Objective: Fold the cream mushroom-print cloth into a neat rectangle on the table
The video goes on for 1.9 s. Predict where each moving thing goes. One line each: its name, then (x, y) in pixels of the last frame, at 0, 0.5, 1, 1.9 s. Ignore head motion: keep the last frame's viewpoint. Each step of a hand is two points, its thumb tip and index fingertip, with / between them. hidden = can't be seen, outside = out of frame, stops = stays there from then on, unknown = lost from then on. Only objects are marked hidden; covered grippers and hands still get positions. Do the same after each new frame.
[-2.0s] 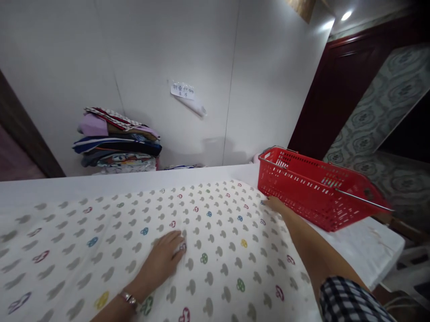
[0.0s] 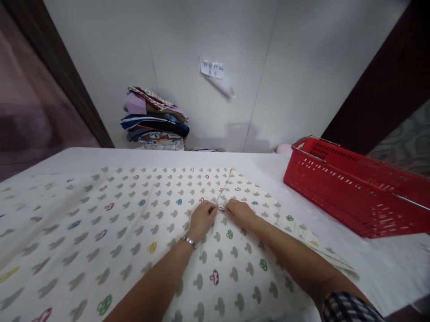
cream mushroom-print cloth: (175, 231) (189, 218) (202, 206) (202, 208)

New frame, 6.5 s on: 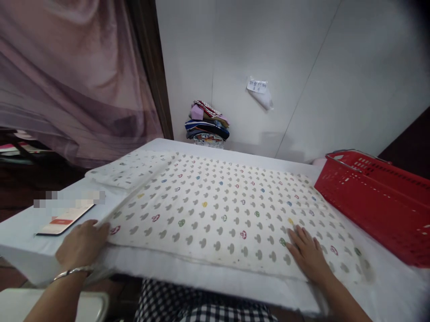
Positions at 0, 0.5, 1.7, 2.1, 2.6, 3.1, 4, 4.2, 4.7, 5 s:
cream mushroom-print cloth: (231, 201) (232, 198) (232, 198) (232, 198) (232, 198) (232, 198) (232, 198) (236, 197) (243, 202) (251, 202)
right hand: (289, 244)/(287, 230) (265, 243)/(262, 228) (235, 168)/(238, 165) (236, 167)/(238, 165) (271, 173)/(274, 173) (263, 185)/(261, 179) (240, 223)/(236, 211) (237, 231)/(232, 217) (244, 239)/(237, 227) (279, 218)/(271, 210)

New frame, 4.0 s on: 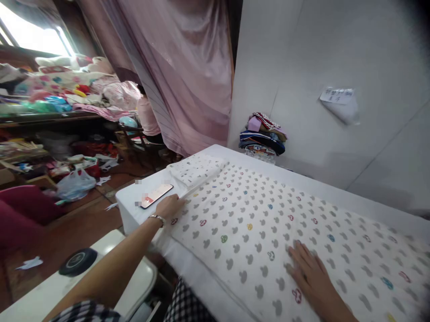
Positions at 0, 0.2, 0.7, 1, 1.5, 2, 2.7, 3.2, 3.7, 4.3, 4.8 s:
cream mushroom-print cloth: (286, 228) (285, 227) (294, 236) (304, 240) (320, 246) (307, 247) (301, 239) (311, 240) (324, 248) (325, 249) (342, 266)
left hand: (185, 200)/(179, 202) (181, 203)/(177, 207) (234, 195)/(231, 195) unknown
right hand: (291, 268)/(287, 248) (287, 280)/(282, 255) (300, 302)/(290, 276) (377, 309)/(352, 279) outside outside outside outside outside outside unknown

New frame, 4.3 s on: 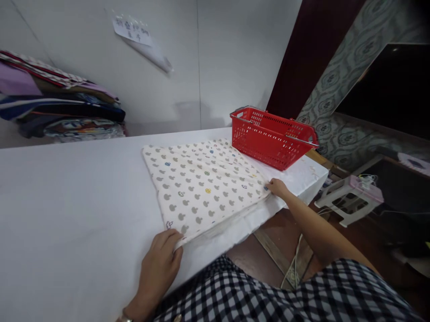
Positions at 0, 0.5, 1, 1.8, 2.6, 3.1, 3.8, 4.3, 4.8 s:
cream mushroom-print cloth: (204, 179) (207, 182) (200, 179) (168, 146) (104, 233) (77, 136) (120, 198) (130, 200) (136, 204)
left hand: (177, 246)/(183, 237) (176, 252)/(174, 248) (113, 239)/(106, 235) unknown

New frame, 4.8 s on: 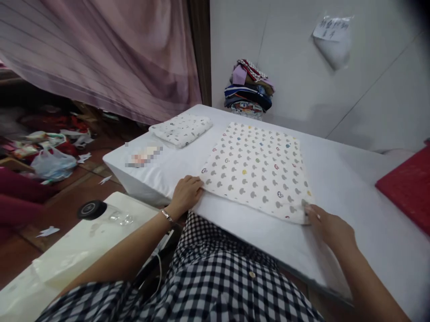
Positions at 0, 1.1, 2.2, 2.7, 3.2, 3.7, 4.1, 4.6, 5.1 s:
cream mushroom-print cloth: (259, 165) (256, 161) (256, 160) (253, 158) (253, 159) (253, 161) (252, 161) (249, 160) (249, 160)
left hand: (201, 189)/(205, 185) (225, 183)/(226, 181) (223, 174)/(227, 170) (223, 189)/(228, 186) (222, 190)/(229, 185) (226, 190)/(227, 188) (230, 193)/(232, 186) (286, 211)/(286, 207) (298, 210)/(293, 209)
right hand: (306, 211)/(307, 207) (297, 221)/(289, 206) (311, 191)/(307, 192) (308, 208)/(299, 203) (310, 216)/(298, 208) (308, 218)/(298, 208) (305, 215)/(298, 208) (315, 214)/(305, 205) (314, 214)/(309, 211)

